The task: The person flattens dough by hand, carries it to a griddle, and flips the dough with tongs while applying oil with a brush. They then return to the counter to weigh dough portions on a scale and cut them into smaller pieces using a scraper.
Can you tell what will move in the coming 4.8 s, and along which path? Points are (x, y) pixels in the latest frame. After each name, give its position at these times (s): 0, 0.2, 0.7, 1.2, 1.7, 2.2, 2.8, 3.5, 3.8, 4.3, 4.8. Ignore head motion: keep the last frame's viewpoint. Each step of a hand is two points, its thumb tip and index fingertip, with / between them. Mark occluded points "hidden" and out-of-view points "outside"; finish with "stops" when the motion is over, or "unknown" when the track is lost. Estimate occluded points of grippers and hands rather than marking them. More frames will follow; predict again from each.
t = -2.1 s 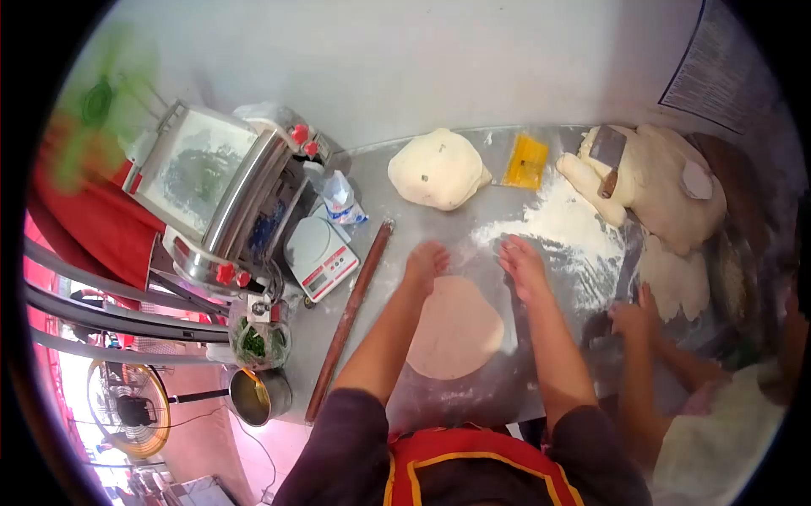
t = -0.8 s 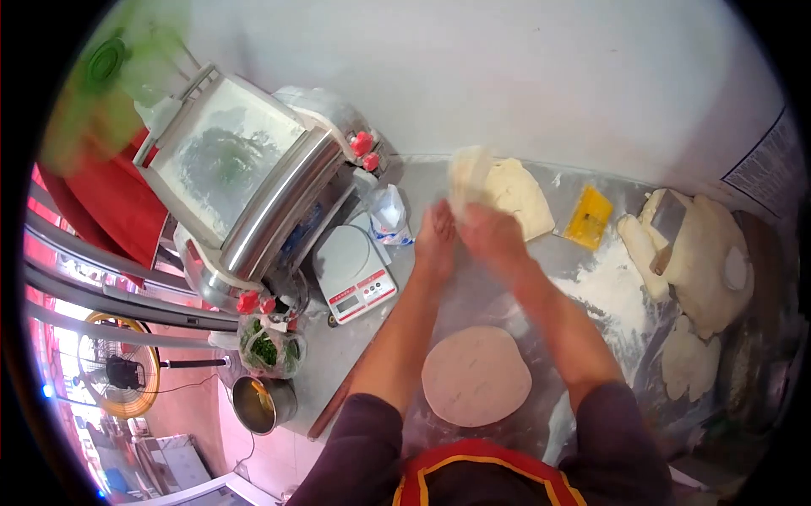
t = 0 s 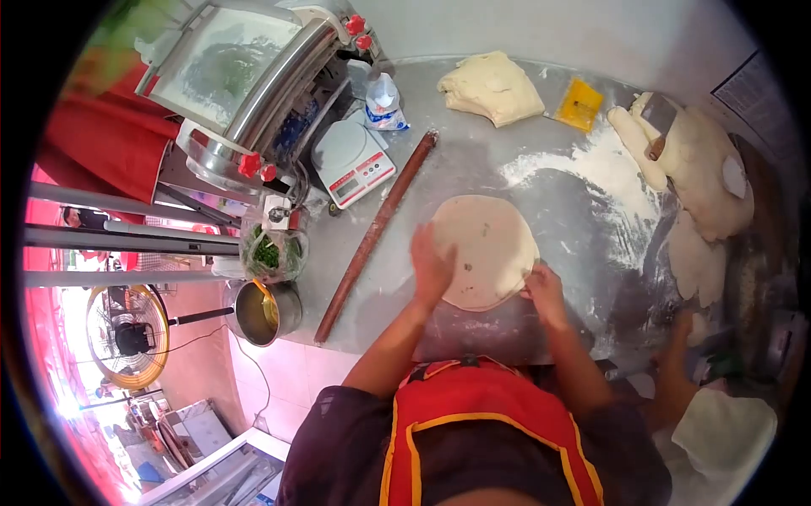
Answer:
flat dough round: (482, 252) (477, 253) (473, 252) (521, 302) (372, 392) (227, 453) (170, 423) (157, 442) (149, 425) (135, 412) (134, 410)
steel oil pot: (266, 311) (266, 311) (266, 311) (266, 311) (266, 311) (234, 348) (202, 454) (193, 466) (178, 449) (159, 432) (159, 423)
orange and blue brush: (267, 301) (267, 301) (267, 301) (267, 301) (267, 301) (246, 332) (198, 443) (189, 459) (174, 442) (155, 426) (156, 418)
left hand: (457, 248)/(432, 223) (437, 246)/(413, 230) (450, 233)/(431, 233) (572, 348)/(569, 342) (236, 346)/(228, 349) (231, 361)/(237, 360) (214, 466)/(221, 468) (201, 476)/(205, 475) (185, 458)/(188, 458) (164, 440)/(166, 440) (163, 429)/(165, 429)
right hand: (525, 273)/(525, 266) (528, 272)/(533, 257) (514, 268)/(513, 254) (534, 284)/(540, 266) (336, 369)/(334, 365) (192, 427)/(191, 425) (163, 423)/(162, 422) (154, 443)/(154, 443) (147, 426)/(147, 426) (134, 414)/(134, 414) (133, 412)/(133, 412)

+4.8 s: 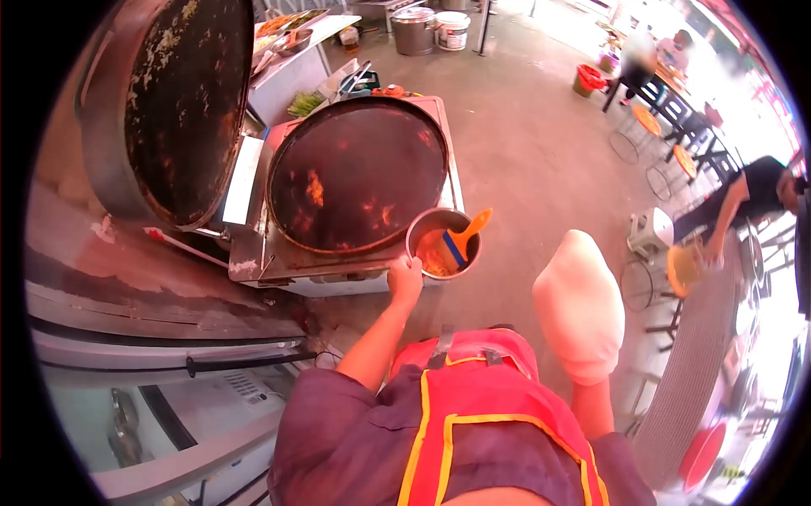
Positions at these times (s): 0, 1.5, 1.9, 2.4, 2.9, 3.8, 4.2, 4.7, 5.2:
flat dough round: (579, 306) (302, 143) (301, 138) (298, 144) (292, 141) (329, 163) stops
flat dough round: hidden hidden hidden hidden (325, 159) (306, 164) (303, 166) (305, 163) (396, 157)
steel oil pot: (442, 244) (406, 177) stops
orange and blue brush: (465, 235) (453, 207) stops
left hand: (414, 259)/(412, 270) (382, 226)/(383, 234) (333, 177)/(328, 178) (333, 165)/(327, 165) (308, 180)/(307, 177) (337, 176)/(334, 176) (337, 159)/(327, 158) (328, 157)/(325, 158) (404, 154)/(404, 151)
right hand: (575, 292)/(573, 287) (321, 168)/(303, 163) (340, 148)/(330, 153) (336, 147)/(329, 150) (320, 146)/(314, 148) (341, 152)/(329, 154) (332, 148)/(327, 149) (331, 129)/(326, 135) (375, 129)/(371, 131)

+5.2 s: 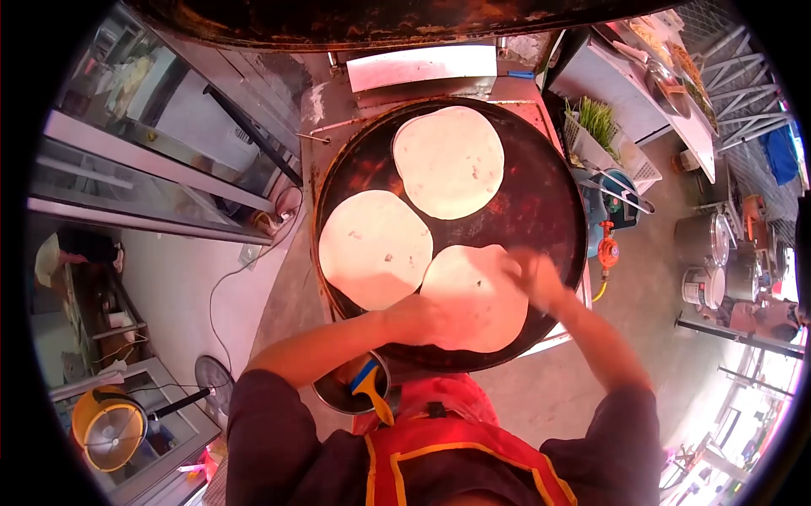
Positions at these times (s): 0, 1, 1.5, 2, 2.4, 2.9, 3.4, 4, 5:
flat dough round: (375, 249) (375, 249) (375, 249) (375, 249) (375, 249) (375, 249) (375, 249) (362, 262) (368, 250)
flat dough round: (449, 162) (360, 197) (302, 232) (361, 206) (525, 207) (523, 217) stops
left hand: (445, 333)/(452, 331) (378, 174)/(387, 167) (325, 203)/(325, 196) (407, 172)/(407, 171) (533, 217)/(526, 182) (432, 287)/(435, 271) (438, 343)/(455, 320) (376, 292)/(355, 257) (365, 286)/(351, 250)
right hand: (506, 271)/(505, 262) (388, 218)/(382, 196) (408, 163)/(418, 135) (424, 162)/(433, 137) (577, 287)/(582, 267) (503, 295)/(492, 272) (494, 334)/(479, 314) (405, 275)/(395, 247) (401, 284)/(400, 254)

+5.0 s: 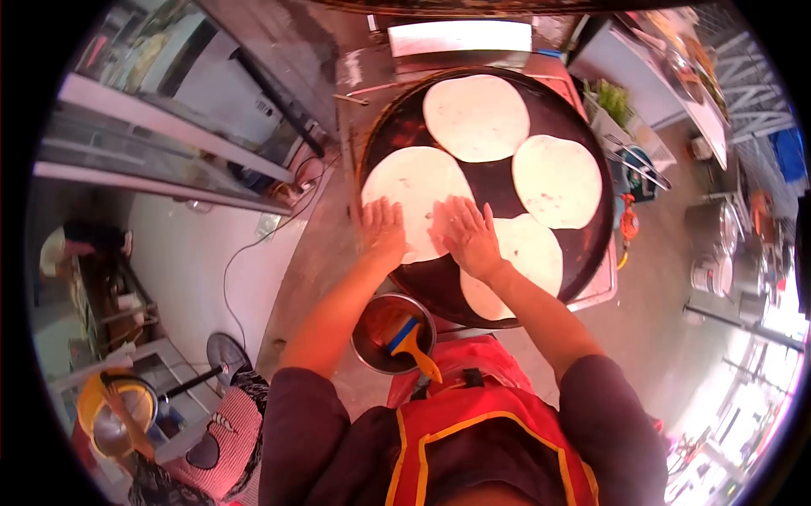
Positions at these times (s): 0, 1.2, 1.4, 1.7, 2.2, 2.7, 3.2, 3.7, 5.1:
steel oil pot: (393, 333) (393, 333) (393, 333) (393, 333) (393, 333) (393, 333) (387, 337) (364, 341) (329, 347)
orange and blue brush: (413, 347) (413, 347) (413, 347) (413, 347) (413, 347) (413, 347) (406, 356) (389, 305) (453, 136)
left hand: (407, 242)/(394, 206) (554, 202)/(551, 167) (548, 206)/(546, 173) (537, 212)/(527, 176) (362, 377)/(339, 370) (379, 390)/(375, 388) (379, 363)/(380, 362) (343, 364)/(345, 362) (318, 378)/(320, 376)
right hand: (447, 238)/(449, 207) (569, 177)/(575, 147) unknown

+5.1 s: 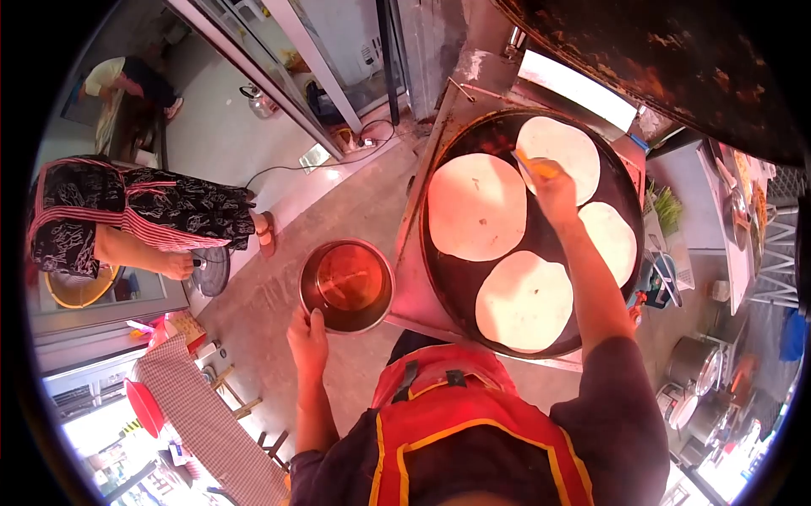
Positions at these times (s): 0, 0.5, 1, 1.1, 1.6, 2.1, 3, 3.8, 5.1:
steel oil pot: (347, 286) (367, 282) (433, 269) (426, 263) (373, 264) (383, 269) (525, 272) (483, 240) (455, 194)
orange and blue brush: (537, 167) (564, 224) (465, 250) (502, 259) (570, 269) (587, 338) (547, 265) (586, 225) (582, 183)
left hand: (316, 311)/(317, 310) (330, 301)/(330, 307) (386, 279)/(380, 282) (382, 276)/(378, 277) (334, 282)/(337, 279) (341, 284)/(343, 287) (490, 267)/(480, 264) (441, 241)/(430, 249) (414, 205)/(413, 205)
right hand: (532, 180)/(528, 174) (568, 224)/(561, 222) (460, 273)/(463, 262) (506, 276)/(503, 267) (567, 287)/(565, 279) (588, 341)/(589, 336) (565, 284)/(567, 275) (601, 232)/(602, 223) (599, 180)/(595, 177)

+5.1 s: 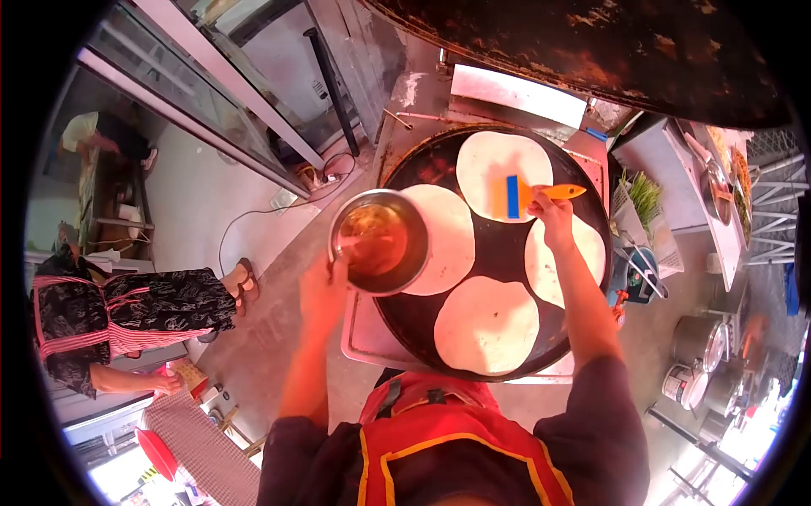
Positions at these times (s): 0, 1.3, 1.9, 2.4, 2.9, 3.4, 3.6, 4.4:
steel oil pot: (379, 242) (335, 304) (434, 332) (412, 346) (402, 368) (352, 337) (322, 335) (318, 375)
orange and blue brush: (532, 195) (530, 192) (481, 354) (438, 333) (419, 345) (382, 326) (356, 331) (343, 363)
metal tongs: (646, 272) (646, 272) (646, 272) (640, 263) (649, 261) (572, 379) (556, 387) (584, 286)
left hand: (340, 260)/(341, 258) (296, 325)/(295, 334) (384, 346)/(382, 346) (383, 385)/(389, 381) (376, 409)/(379, 408) (323, 370)/(329, 366) (296, 365)/(302, 359) (299, 407)/(303, 401)
right hand: (544, 191)/(541, 189) (537, 190)/(536, 195) (500, 351)/(493, 339) (652, 297)/(663, 282) (660, 286)/(663, 282) (582, 406)/(577, 397) (559, 406)/(547, 410) (585, 343)/(603, 321)

